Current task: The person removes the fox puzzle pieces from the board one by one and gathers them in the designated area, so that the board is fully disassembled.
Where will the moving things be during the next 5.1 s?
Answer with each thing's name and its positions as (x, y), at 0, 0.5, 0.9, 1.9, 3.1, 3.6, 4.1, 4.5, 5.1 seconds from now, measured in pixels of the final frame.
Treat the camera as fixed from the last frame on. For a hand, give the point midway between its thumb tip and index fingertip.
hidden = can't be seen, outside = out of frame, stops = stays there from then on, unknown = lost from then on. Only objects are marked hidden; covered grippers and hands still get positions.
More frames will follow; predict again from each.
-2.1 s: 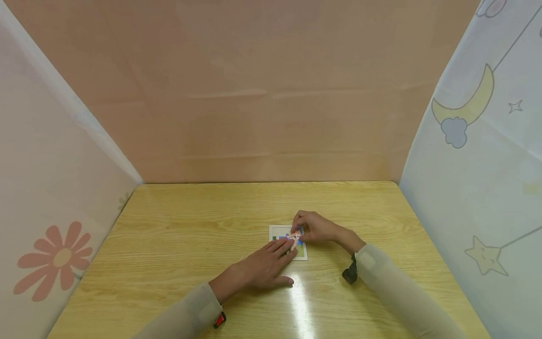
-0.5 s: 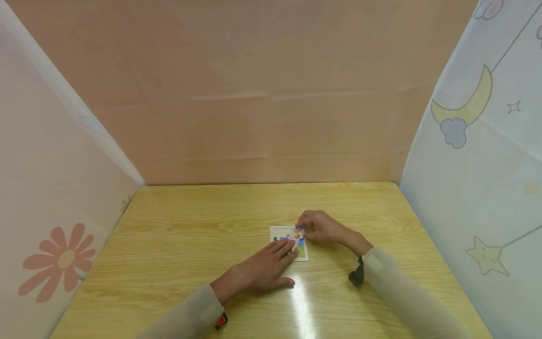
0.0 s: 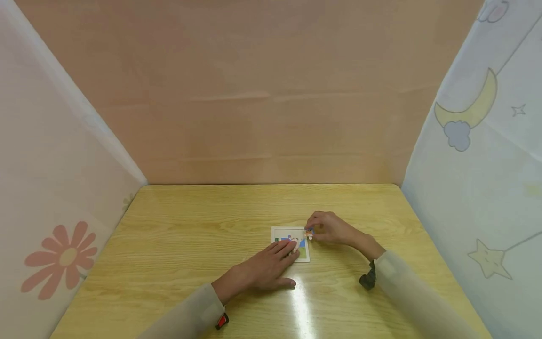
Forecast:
blue puzzle piece with fox head: (310, 234) (320, 234) (328, 234) (349, 234) (364, 237) stops
right hand: (313, 236) (323, 237) (331, 237) (354, 236) (370, 239) (371, 240) (371, 240) (362, 237) (337, 233)

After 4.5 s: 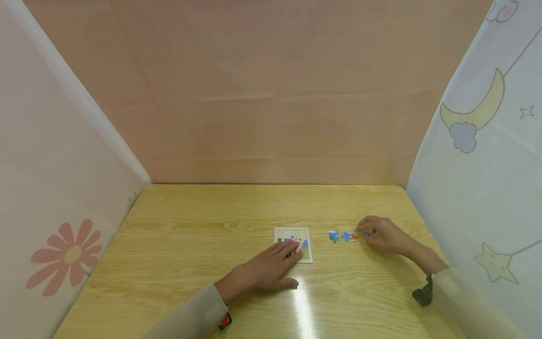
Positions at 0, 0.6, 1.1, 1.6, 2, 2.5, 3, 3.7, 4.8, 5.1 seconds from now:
right hand: (366, 238) (340, 234) (320, 233) (301, 236) (291, 239) (286, 243) stops

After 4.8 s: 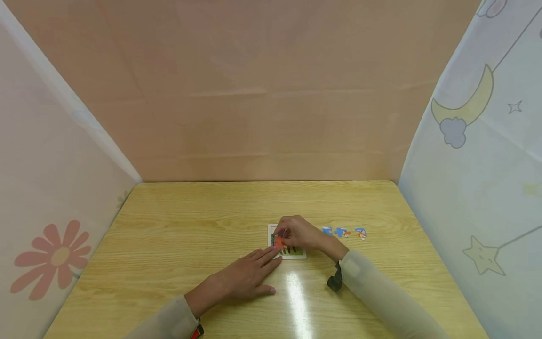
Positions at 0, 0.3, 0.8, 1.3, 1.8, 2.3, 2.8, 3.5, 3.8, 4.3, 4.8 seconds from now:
orange and dark green puzzle piece: (279, 241) (280, 239) (288, 237) (301, 234) (312, 237) (324, 241) (330, 244) stops
right hand: (281, 241) (283, 240) (292, 237) (306, 236) (316, 238) (328, 242) (334, 248) (337, 250) (337, 249) (326, 243) (307, 238)

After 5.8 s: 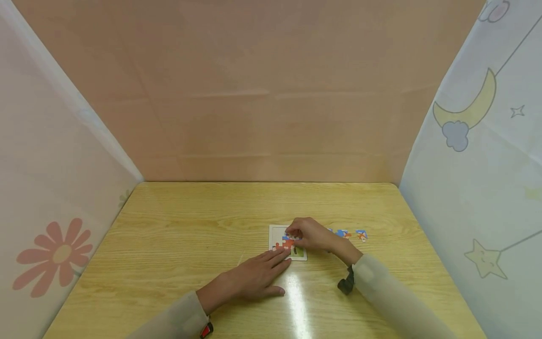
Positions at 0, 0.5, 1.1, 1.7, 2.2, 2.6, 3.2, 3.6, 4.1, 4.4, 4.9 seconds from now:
orange and blue fox body puzzle piece: (288, 241) (288, 241) (288, 240) (287, 240) (287, 240) (288, 240) (293, 238) (301, 238) (316, 240) (326, 241) (339, 243)
right hand: (293, 241) (293, 242) (293, 242) (293, 240) (291, 239) (292, 240) (299, 236) (307, 236) (322, 238) (332, 241) (347, 241)

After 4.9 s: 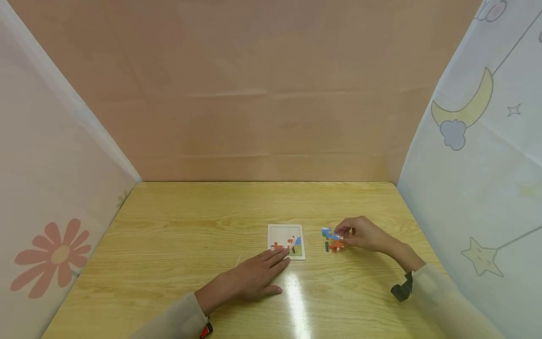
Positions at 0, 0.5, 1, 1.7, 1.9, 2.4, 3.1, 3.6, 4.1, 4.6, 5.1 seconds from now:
orange and blue fox body puzzle piece: (337, 242) (346, 245) (347, 247) stops
right hand: (345, 240) (352, 243) (353, 245) (353, 244) (351, 243) (332, 240) (312, 236) (304, 238) (301, 241) stops

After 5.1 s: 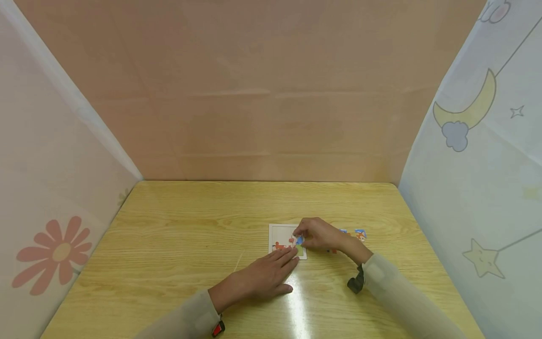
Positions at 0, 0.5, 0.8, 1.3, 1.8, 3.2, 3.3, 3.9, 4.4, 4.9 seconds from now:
blue and white fox chest puzzle piece: (297, 240) (297, 240) (297, 240) (297, 241) (299, 239) (325, 239) (330, 240) (345, 242) (355, 245) (364, 247)
right hand: (301, 244) (301, 245) (301, 245) (301, 244) (303, 243) (330, 244) (335, 244) (352, 246) (363, 249) (371, 252)

